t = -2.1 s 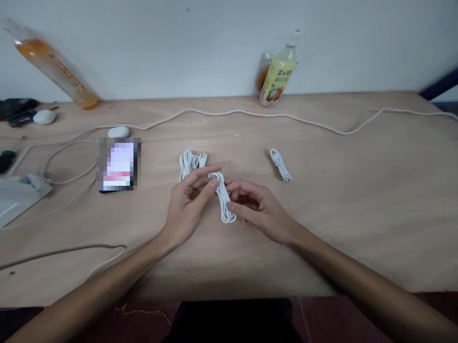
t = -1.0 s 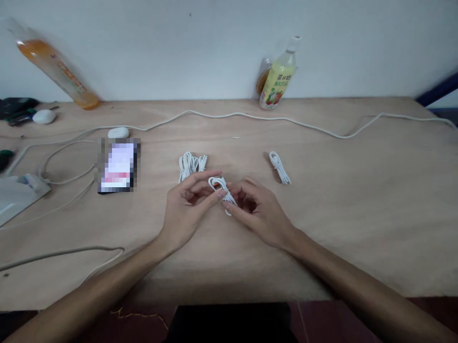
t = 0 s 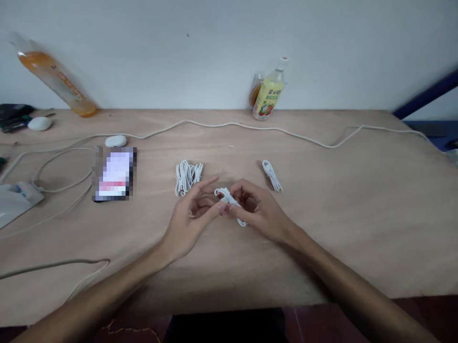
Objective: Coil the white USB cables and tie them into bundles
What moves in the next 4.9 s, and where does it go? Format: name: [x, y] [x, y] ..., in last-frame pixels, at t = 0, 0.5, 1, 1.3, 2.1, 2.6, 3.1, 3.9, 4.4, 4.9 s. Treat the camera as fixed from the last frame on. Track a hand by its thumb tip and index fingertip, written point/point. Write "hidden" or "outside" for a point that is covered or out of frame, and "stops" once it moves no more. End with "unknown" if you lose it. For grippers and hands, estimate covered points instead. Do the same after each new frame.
coiled white USB cable: [231, 204] [235, 191] [244, 181] [257, 178] [264, 174] [265, 175] [266, 175] [264, 179] stops
coiled white USB cable: [198, 174] [198, 174] [198, 174] [198, 174] [198, 174] [198, 174] [198, 174] [197, 179] [212, 189] [223, 198]
left hand: [227, 202]/[222, 179] [231, 200]/[228, 200] [230, 208]/[234, 206] [231, 208]/[233, 207] [231, 209]/[232, 209] [232, 210]/[233, 211] [233, 211]/[232, 214] [201, 189]/[197, 180] [213, 199]/[211, 194] [225, 215]/[233, 214]
right hand: [225, 204]/[231, 204] [230, 197]/[230, 176] [241, 182]/[242, 178] [256, 176]/[254, 176] [264, 175]/[265, 169] [262, 174]/[267, 163] [263, 174]/[267, 166] [223, 208]/[219, 215] [225, 206]/[221, 210] [224, 200]/[226, 205]

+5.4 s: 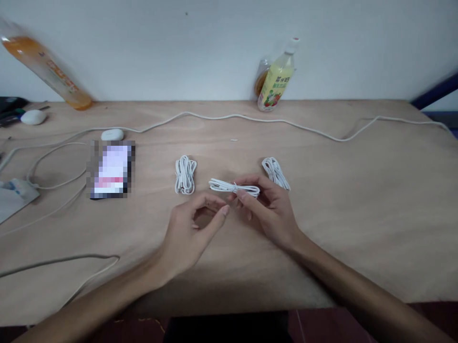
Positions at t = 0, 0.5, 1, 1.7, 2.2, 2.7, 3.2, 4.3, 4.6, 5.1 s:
coiled white USB cable: [234, 189] [226, 196] [224, 199] [227, 201] [225, 200] [222, 200] [223, 199] [224, 206] [227, 208] [228, 213]
white twist tie: [235, 187] [231, 195] [229, 202] [233, 204] [230, 203] [229, 197] [229, 200] [229, 200] [230, 202] [232, 205]
left hand: [229, 209]/[228, 209] [231, 201]/[231, 195] [229, 198]/[238, 197] [228, 206]/[231, 209] [229, 202]/[228, 211] [230, 196]/[232, 201] [231, 199]/[228, 212] [232, 198]/[235, 200] [235, 203]/[239, 201] [236, 204]/[239, 202]
right hand: [235, 192]/[232, 187] [231, 201]/[235, 188] [231, 204]/[228, 195] [234, 195]/[239, 214] [230, 194]/[235, 214] [231, 199]/[229, 196] [230, 198]/[235, 210] [230, 204]/[228, 201] [232, 200]/[231, 206] [236, 206]/[233, 209]

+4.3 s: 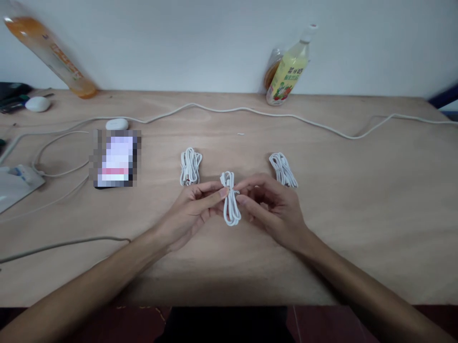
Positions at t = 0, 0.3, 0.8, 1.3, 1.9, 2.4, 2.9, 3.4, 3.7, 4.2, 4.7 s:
coiled white USB cable: [230, 198] [233, 200] [234, 205] [237, 207] [227, 188] [228, 190] [227, 190] [227, 192] [222, 188] [213, 186] [202, 180]
white twist tie: [235, 192] [236, 195] [239, 198] [240, 199] [235, 188] [236, 190] [236, 192] [235, 192] [230, 195] [225, 204] [234, 189]
left hand: [240, 191]/[242, 193] [242, 196]/[246, 194] [243, 197]/[245, 195] [245, 197]/[244, 197] [238, 190]/[227, 185] [241, 193]/[226, 186] [239, 194]/[221, 189] [239, 194]/[226, 191] [238, 189]/[222, 188] [229, 179]/[212, 181] [206, 167]/[199, 169]
right hand: [236, 198]/[234, 194] [237, 193]/[237, 199] [242, 199]/[239, 202] [240, 200]/[243, 204] [242, 190]/[242, 192] [240, 190]/[237, 195] [240, 194]/[238, 201] [238, 194]/[234, 201] [238, 202]/[231, 210] [234, 207]/[232, 219] [243, 195]/[244, 212]

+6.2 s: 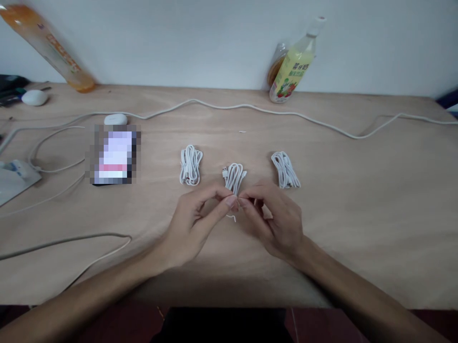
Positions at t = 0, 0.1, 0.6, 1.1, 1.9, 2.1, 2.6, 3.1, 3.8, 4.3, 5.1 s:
white twist tie: [232, 212] [232, 212] [230, 206] [230, 210] [226, 199] [235, 195] [234, 188] [233, 186] [232, 191] stops
left hand: [236, 198]/[240, 211] [237, 197]/[239, 211] [233, 194]/[234, 208] [234, 194]/[237, 209] [228, 185]/[228, 196] [232, 191]/[232, 193] [230, 193]/[233, 195] [230, 192]/[231, 198] [231, 190]/[236, 193] [231, 191]/[235, 193] [228, 187]/[231, 191]
right hand: [241, 199]/[236, 207] [241, 196]/[239, 206] [237, 196]/[238, 202] [239, 200]/[233, 208] [228, 207]/[231, 211] [231, 200]/[236, 209] [230, 194]/[231, 204] [231, 197]/[235, 209] [238, 194]/[234, 199] [235, 195]/[231, 199] [236, 195]/[229, 198]

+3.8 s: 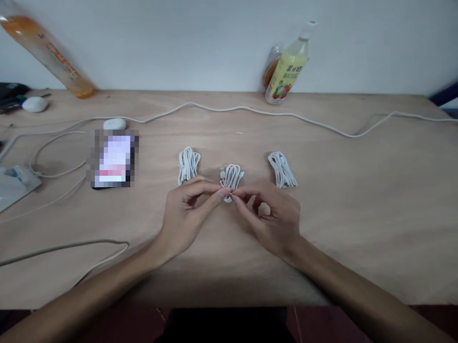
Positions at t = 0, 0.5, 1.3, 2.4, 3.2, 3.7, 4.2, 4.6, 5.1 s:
white twist tie: [229, 191] [229, 193] [227, 192] [229, 193] [227, 201] stops
right hand: [235, 195]/[232, 200] [232, 196]/[228, 200] [233, 196]/[227, 198] [230, 203]/[227, 212] [237, 194]/[231, 196] stops

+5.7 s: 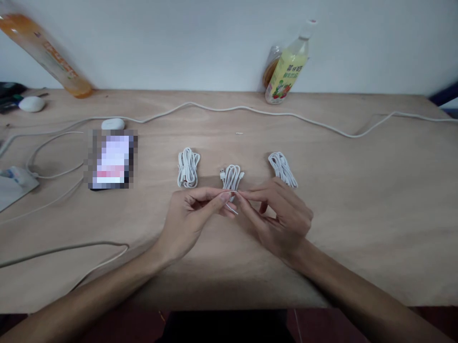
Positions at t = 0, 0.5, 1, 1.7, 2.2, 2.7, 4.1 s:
left hand: [231, 194]/[239, 197] [231, 195]/[239, 196] [228, 189]/[230, 193] [225, 191]/[228, 191] [234, 195]/[231, 199] [236, 197]/[234, 205] [237, 193]/[231, 196]
right hand: [239, 193]/[235, 200] [238, 193]/[233, 199] [237, 192]/[231, 193] [228, 201]/[228, 211] [235, 190]/[236, 195] [234, 187]/[235, 195] [236, 186]/[235, 195]

